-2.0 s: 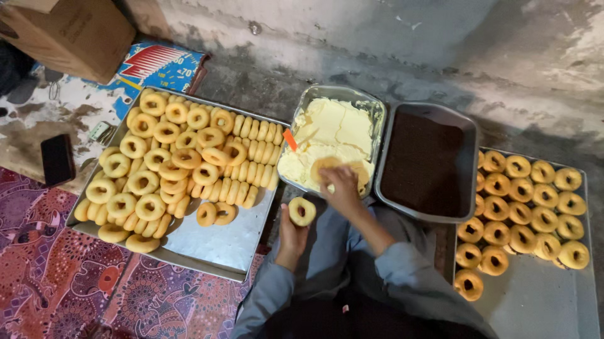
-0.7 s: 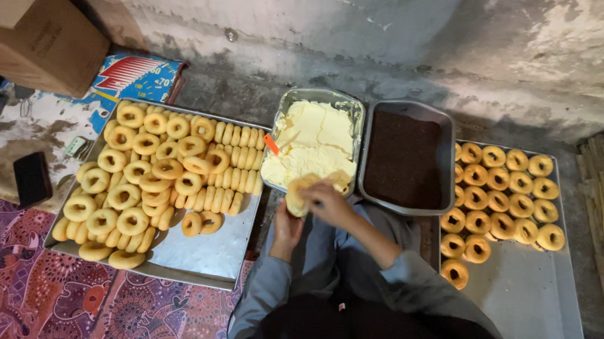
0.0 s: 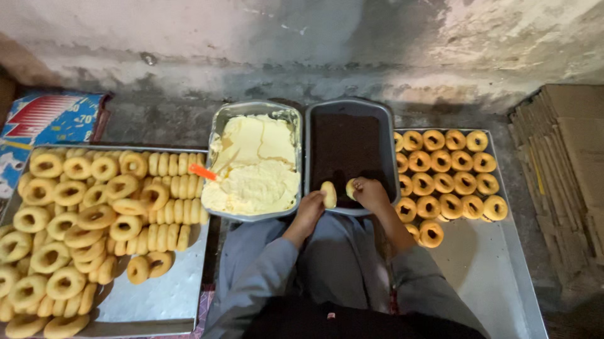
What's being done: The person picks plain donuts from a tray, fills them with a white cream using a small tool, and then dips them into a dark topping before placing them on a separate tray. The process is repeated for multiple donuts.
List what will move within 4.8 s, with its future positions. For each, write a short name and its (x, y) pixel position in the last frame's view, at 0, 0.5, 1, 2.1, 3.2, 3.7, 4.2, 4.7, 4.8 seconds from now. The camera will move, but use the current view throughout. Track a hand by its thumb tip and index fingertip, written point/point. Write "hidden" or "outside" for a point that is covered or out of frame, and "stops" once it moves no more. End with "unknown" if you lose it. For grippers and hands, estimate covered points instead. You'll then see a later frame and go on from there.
ring donut: (328, 195) (341, 178) (351, 186) hidden hidden hidden hidden hidden hidden
ring donut: (354, 188) (370, 182) (359, 179) (445, 229) stops
ring donut: (138, 269) (138, 269) (138, 269) (138, 269) (241, 255) (228, 236) (230, 233) (232, 222) (232, 219)
ring donut: (159, 263) (159, 263) (159, 263) (159, 263) (307, 235) (299, 227) (253, 186) (248, 190) (261, 177)
left hand: (324, 191)/(330, 192) (332, 174)/(340, 175) (345, 183)/(353, 181) (160, 287)/(134, 292) (231, 254)/(236, 252) (208, 237)/(222, 229) (211, 235)/(228, 225) (213, 222)/(225, 211) (218, 224)/(225, 209)
right hand: (355, 189)/(356, 183) (379, 187)/(379, 176) (373, 184)/(371, 177) (457, 232)/(472, 240) (314, 225)/(310, 225) (301, 231)/(299, 218) (249, 203)/(241, 194) (245, 204)/(238, 198) (255, 188)/(248, 182)

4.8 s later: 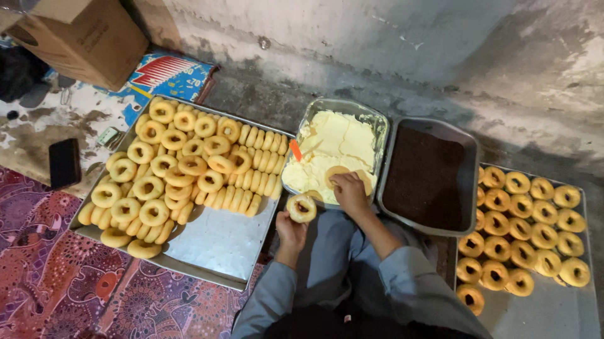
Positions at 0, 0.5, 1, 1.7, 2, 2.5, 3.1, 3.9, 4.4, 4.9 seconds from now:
ring donut: (301, 208) (307, 206) (308, 211) (335, 222) (391, 218) (408, 198) (422, 195) hidden hidden hidden
ring donut: (338, 177) (341, 179) (322, 198) (351, 205) (431, 209) (449, 213) (493, 254) (557, 312) (545, 292) (546, 290)
left hand: (287, 210)/(296, 198) (291, 208)/(302, 198) (294, 207)/(308, 198) (320, 216)/(334, 211) (382, 214)/(390, 214) (408, 199)/(405, 199) (406, 196)/(418, 194) (240, 258)/(234, 256) (227, 257)/(221, 252) (260, 209)/(240, 201)
right hand: (335, 185)/(330, 178) (340, 188)/(334, 182) (328, 211)/(323, 205) (354, 221)/(350, 214) (431, 212)/(429, 205) (463, 219)/(460, 209) (445, 202)/(460, 189) (573, 313)/(565, 311) (557, 286)/(574, 309) (485, 255)/(503, 253)

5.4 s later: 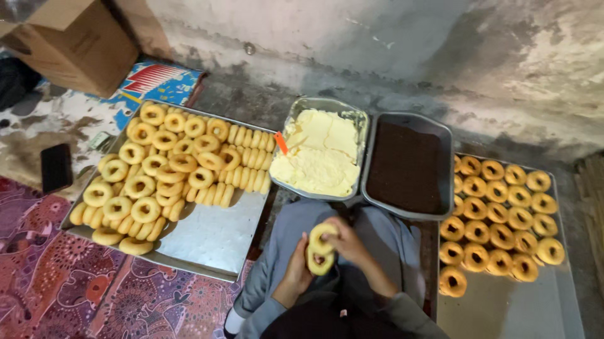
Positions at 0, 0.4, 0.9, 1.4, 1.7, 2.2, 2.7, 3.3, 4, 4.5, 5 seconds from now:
ring donut: (320, 261) (306, 220) (294, 205) (293, 205) (299, 203) (299, 206) (311, 204) (394, 191) (394, 191) hidden hidden
ring donut: (323, 238) (312, 205) (298, 190) (298, 192) (327, 172) (308, 192) (327, 188) (421, 195) (409, 183) (479, 229) (556, 310)
left hand: (305, 238)/(319, 244) (294, 208)/(298, 211) (281, 194)/(297, 190) (279, 196)/(296, 191) (281, 197)/(296, 192) (287, 200)/(301, 194) (300, 200)/(312, 194) (396, 200)/(393, 194) (387, 187)/(395, 185) (386, 189)/(388, 186) (300, 239)/(289, 224)
right hand: (321, 232)/(323, 218) (315, 212)/(320, 202) (306, 203)/(302, 194) (305, 208)/(301, 198) (324, 185)/(321, 176) (312, 207)/(308, 198) (324, 207)/(322, 196) (429, 202)/(428, 195) (409, 196)/(409, 185) (483, 238)/(477, 231) (564, 312)/(562, 308)

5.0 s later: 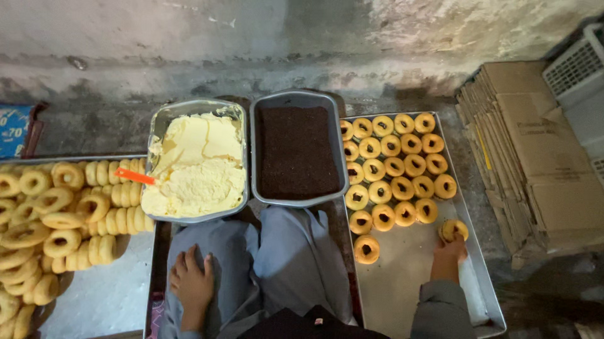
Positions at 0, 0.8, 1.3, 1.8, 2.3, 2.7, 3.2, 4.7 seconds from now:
ring donut: (454, 232) (444, 212) (440, 205) stops
left hand: (210, 259)/(193, 247) (209, 253)/(194, 243) (211, 252)/(195, 242) (207, 252)/(197, 243) (207, 252)/(197, 244) (149, 249)/(130, 250) (44, 224)/(7, 247) (189, 234)/(210, 226)
right hand: (462, 229)/(461, 225) (442, 204)/(453, 213) (293, 175)/(306, 158) (283, 178)/(285, 177) (282, 178)/(286, 180) (280, 178)/(282, 182) (283, 176)/(285, 178) (216, 240)/(213, 227)

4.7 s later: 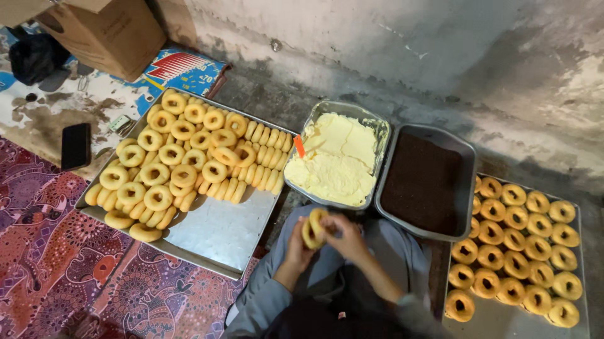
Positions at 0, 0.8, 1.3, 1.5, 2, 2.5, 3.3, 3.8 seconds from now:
ring donut: (310, 234) (301, 205) (305, 203) (303, 210) (333, 212) (400, 208) (411, 203) hidden
ring donut: (320, 224) (336, 179) (337, 181) (312, 201) (365, 196) (430, 207) (421, 197) (491, 268)
left hand: (300, 218)/(318, 219) (285, 201)/(299, 194) (290, 202)/(303, 195) (291, 198)/(308, 194) (320, 208)/(333, 204) (401, 210)/(397, 211) (400, 202)/(410, 198) (395, 209)/(379, 180)
right hand: (321, 234)/(323, 221) (331, 190)/(330, 180) (331, 192)/(330, 181) (316, 215)/(314, 203) (359, 208)/(362, 197) (426, 214)/(425, 204) (423, 208)/(429, 196) (493, 277)/(490, 270)

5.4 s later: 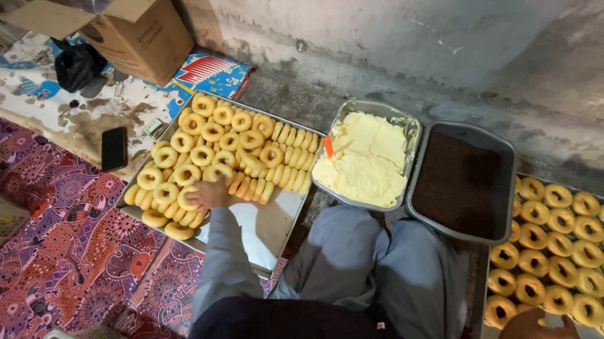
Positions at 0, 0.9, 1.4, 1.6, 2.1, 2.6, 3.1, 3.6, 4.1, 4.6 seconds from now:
ring donut: hidden (353, 244) (330, 220) (327, 209) (332, 204) (345, 212) (367, 224) (385, 248) (390, 267) (377, 231)
ring donut: hidden (362, 238) (353, 192) (356, 174) (363, 178) (358, 199) (416, 216) (423, 239) (436, 244) (402, 246)
left hand: (221, 175)/(194, 180) (343, 227)/(357, 227) (320, 214)/(329, 209) (315, 206)/(324, 201) (320, 203)/(330, 196) (331, 203)/(345, 199) (349, 209)/(377, 210) (367, 226)/(392, 232) (381, 253)/(391, 256) (362, 226)/(381, 225)

